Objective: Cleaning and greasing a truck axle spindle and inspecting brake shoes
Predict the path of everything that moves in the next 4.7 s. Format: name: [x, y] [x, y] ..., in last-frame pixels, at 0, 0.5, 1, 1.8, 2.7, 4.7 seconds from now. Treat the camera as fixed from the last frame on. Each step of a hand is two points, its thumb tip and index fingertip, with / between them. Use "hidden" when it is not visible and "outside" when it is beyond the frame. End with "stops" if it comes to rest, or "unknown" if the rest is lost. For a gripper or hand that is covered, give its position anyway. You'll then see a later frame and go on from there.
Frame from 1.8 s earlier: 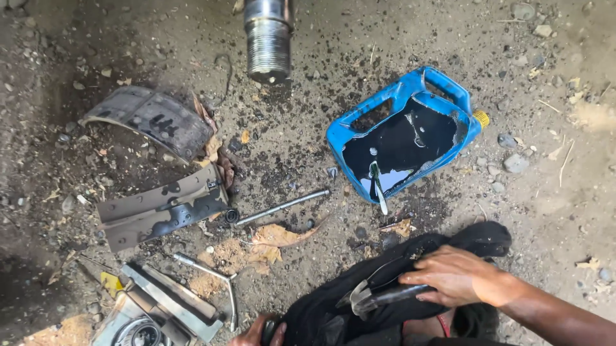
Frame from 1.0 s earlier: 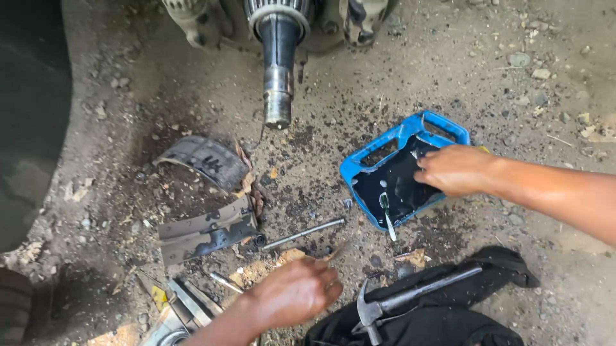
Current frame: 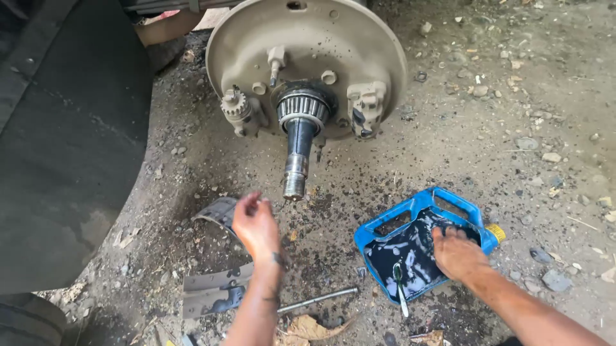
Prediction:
curved grey brake shoe: [221, 291] [221, 291] [221, 291] [221, 291] [221, 291] [238, 283]
left hand: [267, 204]/[261, 193] [177, 303]/[184, 295] [178, 284]/[183, 280] [176, 283]/[180, 278] [176, 280]/[180, 278] [217, 290]/[218, 285]
right hand: [439, 240]/[445, 240] [439, 238]/[428, 225] [448, 246]/[437, 226] [458, 241]/[446, 226] [440, 220]/[449, 225] unknown

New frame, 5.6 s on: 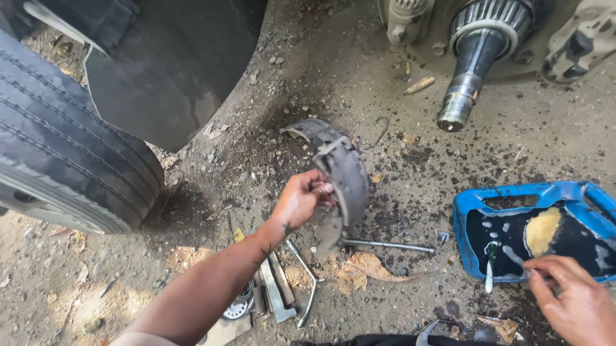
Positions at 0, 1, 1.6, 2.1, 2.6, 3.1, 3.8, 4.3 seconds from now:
curved grey brake shoe: [345, 190] [402, 244] [422, 243] [443, 267] [453, 285] [469, 313] [440, 273] [424, 305]
left hand: [328, 187]/[333, 189] [380, 210]/[382, 213] [391, 240]/[410, 225] [420, 255]/[430, 252] [431, 275]/[446, 265] [440, 293]/[430, 299] [426, 287]/[440, 284] [400, 292]/[411, 280]
right hand: [536, 279]/[532, 268] [530, 288]/[523, 277] [529, 292]/[521, 282] [525, 291]/[518, 283] [523, 290]/[515, 284] [522, 293]/[516, 287] [517, 294]/[510, 286] [507, 294]/[502, 285]

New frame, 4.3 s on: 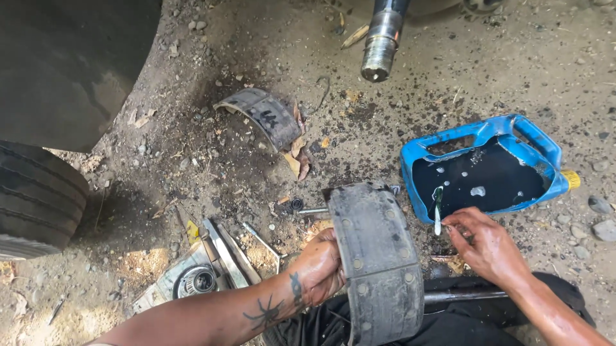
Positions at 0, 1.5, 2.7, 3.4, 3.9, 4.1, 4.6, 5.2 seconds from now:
curved grey brake shoe: [377, 261] [305, 85] [303, 80] stops
cut-open blue plastic jug: [483, 170] [483, 170] [474, 178] [487, 177] [506, 190] stops
left hand: [355, 253]/[364, 240] [287, 87]/[286, 87] [212, 178]/[212, 173] [210, 173]/[211, 169] [210, 174]/[213, 169] [212, 173]/[214, 167] [215, 172]/[216, 168] [217, 169]/[219, 166]
right hand: [453, 234]/[448, 227] [536, 277]/[532, 266] [529, 178]/[564, 146] [546, 206]/[555, 229] [565, 222]/[586, 248] [560, 222]/[577, 248] [555, 217]/[568, 249] [557, 220]/[576, 252]

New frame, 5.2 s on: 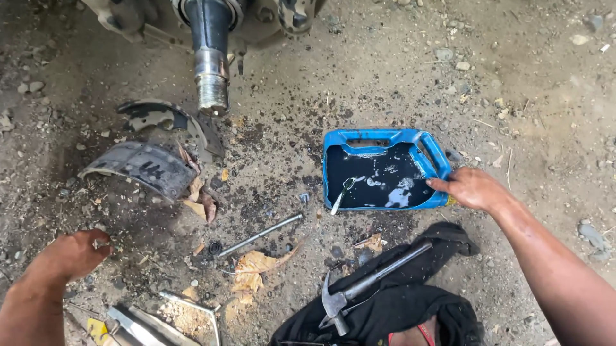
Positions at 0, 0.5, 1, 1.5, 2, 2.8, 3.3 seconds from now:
right hand: [431, 181]/[453, 200] [450, 190]/[437, 182] [453, 196]/[438, 184] [437, 183]/[457, 190] [440, 181]/[468, 203] [443, 184]/[470, 202] [445, 184]/[472, 200]

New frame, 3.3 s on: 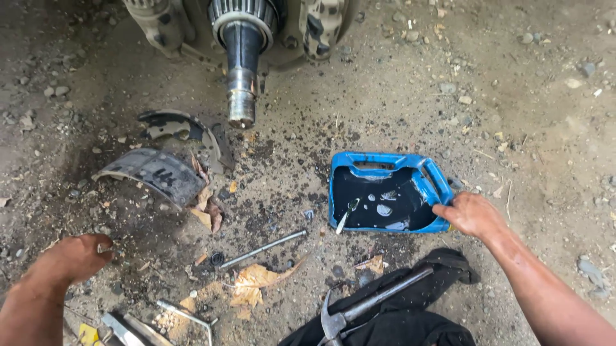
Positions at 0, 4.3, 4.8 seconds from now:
left hand: [108, 255]/[111, 248] [84, 257]/[86, 254] [82, 260]/[89, 258]

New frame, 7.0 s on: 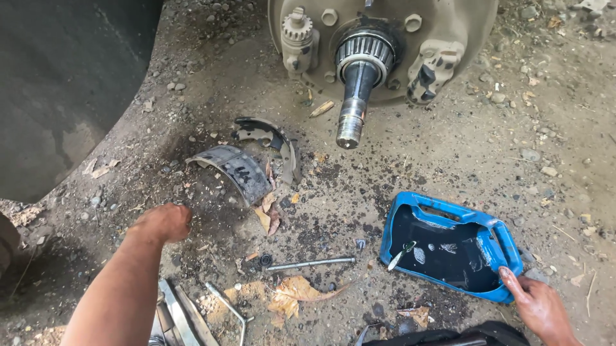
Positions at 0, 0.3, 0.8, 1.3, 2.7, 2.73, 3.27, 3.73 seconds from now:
small dark metal bearing: hidden hidden hidden hidden hidden hidden outside [313, 242]
left hand: [177, 230]/[183, 229] [177, 230]/[182, 230] [180, 232]/[182, 227] [178, 232]/[181, 228] outside outside outside [316, 256]/[313, 258]
right hand: [503, 274]/[511, 297] [503, 272]/[516, 305] [505, 271]/[519, 305] [502, 269]/[519, 304] outside outside outside outside

